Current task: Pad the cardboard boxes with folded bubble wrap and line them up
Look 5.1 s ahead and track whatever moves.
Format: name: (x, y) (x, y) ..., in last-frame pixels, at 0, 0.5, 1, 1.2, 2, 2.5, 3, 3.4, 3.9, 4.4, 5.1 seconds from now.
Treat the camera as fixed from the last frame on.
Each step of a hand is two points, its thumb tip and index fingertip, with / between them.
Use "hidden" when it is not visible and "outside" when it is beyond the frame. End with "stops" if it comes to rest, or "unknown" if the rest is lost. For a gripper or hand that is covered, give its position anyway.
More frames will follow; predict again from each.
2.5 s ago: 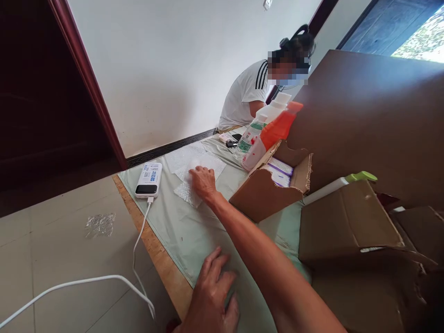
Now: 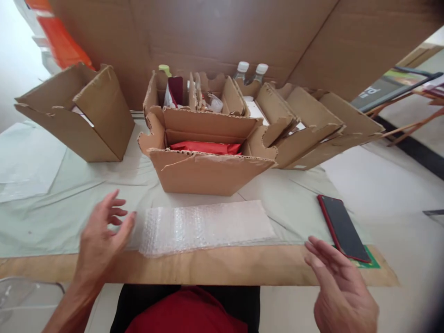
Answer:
long bubble wrap strip: (205, 228) (203, 230) (205, 227) (210, 227) (135, 224) (141, 210) (144, 200) (137, 201) (137, 209) (138, 213) (140, 203)
left hand: (136, 213)/(121, 192) (166, 216)/(166, 216) (155, 222)/(157, 214) (153, 227)/(155, 230) (95, 278)/(112, 256) (108, 235)/(112, 243) (120, 217)/(123, 205) (104, 241)/(112, 222) (114, 235)/(123, 221) (118, 229)/(124, 217) (118, 206)/(120, 197)
right hand: (312, 251)/(315, 240) (225, 235)/(219, 218) (251, 213)/(250, 210) (262, 222)/(261, 222) (161, 253)/(132, 225) (150, 255)/(149, 220) (145, 247)/(128, 233) (140, 233)/(129, 232) (148, 239)/(133, 235) (151, 225)/(144, 216) (144, 221)/(132, 211)

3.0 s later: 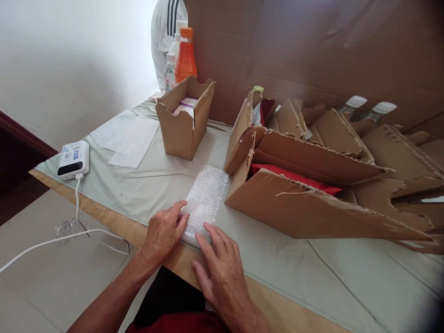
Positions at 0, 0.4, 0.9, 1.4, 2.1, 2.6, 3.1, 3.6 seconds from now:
cardboard box with red snack bags: (302, 190) (302, 190) (302, 190) (302, 190) (302, 190) (302, 190) (302, 190) (319, 211)
long bubble wrap strip: (205, 205) (200, 205) (199, 213) (200, 217) (201, 208) (219, 236) (262, 216) (329, 185)
left hand: (183, 213)/(186, 203) (174, 233)/(185, 219) (180, 230)/(188, 220) (186, 226)/(192, 217) (190, 205)/(191, 197) (210, 247)/(213, 230) (278, 234)/(306, 199) (259, 203)/(280, 206)
right hand: (204, 256)/(196, 236) (203, 239)/(193, 233) (213, 252)/(203, 241) (218, 238)/(212, 226) (206, 228)/(198, 214) (231, 257)/(226, 245) unknown

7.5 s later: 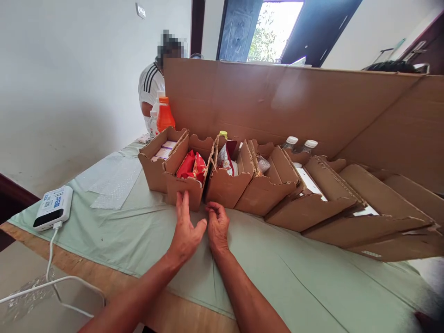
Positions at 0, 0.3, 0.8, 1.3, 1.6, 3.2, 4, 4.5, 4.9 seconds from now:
cardboard box with red snack bags: (189, 174) (191, 164) stops
cardboard box with white and purple packs: (162, 157) (162, 157) (162, 157) (161, 159) (143, 182) (240, 211) stops
short bubble wrap sheet: (117, 187) (117, 187) (117, 187) (117, 187) (117, 187) (117, 187) (123, 216) (237, 287) (237, 287)
left hand: (201, 218)/(186, 191) (202, 225)/(197, 203) (183, 275)/(191, 259) (177, 272)/(185, 258) (125, 258)/(111, 239) (190, 282)/(200, 258) (191, 286)/(196, 272) (207, 327)/(222, 313) (205, 226)/(200, 208)
right hand: (211, 208)/(208, 204) (210, 209)/(205, 206) (192, 207)/(189, 196) (160, 165)/(156, 163) (150, 201)/(145, 209) (180, 254)/(170, 254) (153, 220)/(142, 224) (297, 282)/(279, 265) (260, 238)/(262, 230)

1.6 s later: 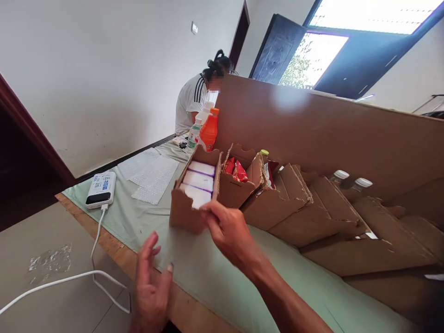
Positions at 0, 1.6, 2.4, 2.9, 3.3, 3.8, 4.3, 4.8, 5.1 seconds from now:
cardboard box with white and purple packs: (196, 190) (288, 242) (288, 242) (288, 242) (289, 242) (284, 237) stops
short bubble wrap sheet: (156, 182) (156, 182) (169, 218) (282, 328) (282, 328) (282, 328) (282, 328) (273, 326) outside
left hand: (168, 261)/(157, 238) (227, 305)/(238, 281) (231, 312)/(234, 296) outside (248, 249)/(240, 227) (250, 279)/(243, 251) (251, 283)/(245, 270) (230, 278)/(229, 274) (239, 288)/(233, 258)
right hand: (209, 212)/(202, 218) (226, 273)/(215, 270) (198, 229)/(186, 230) outside/(327, 316) (311, 279)/(307, 269) (317, 314)/(304, 293) outside outside outside

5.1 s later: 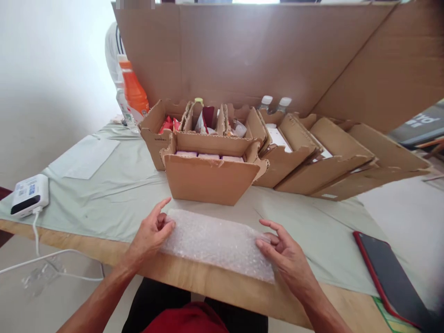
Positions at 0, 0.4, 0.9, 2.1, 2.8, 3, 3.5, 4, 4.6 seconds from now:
cardboard box with white and purple packs: (210, 170) (210, 170) (210, 170) (210, 170) (211, 206) (195, 173) (117, 191) (113, 163) (137, 132)
short bubble wrap sheet: (216, 243) (234, 153) (212, 152) stops
left hand: (174, 220)/(172, 202) (167, 142)/(176, 136) (179, 146)/(185, 147) (171, 148)/(172, 144) (171, 216)/(156, 187) (164, 195)/(150, 174) (105, 221)/(67, 209) (126, 194)/(79, 182) (161, 167)/(146, 154)
right hand: (257, 237)/(258, 222) (291, 150)/(289, 146) (241, 147)/(249, 153) (281, 156)/(273, 161) (249, 226)/(252, 197) (234, 195)/(237, 171) (159, 178)/(160, 155) (144, 184)/(142, 172) (147, 187)/(140, 185)

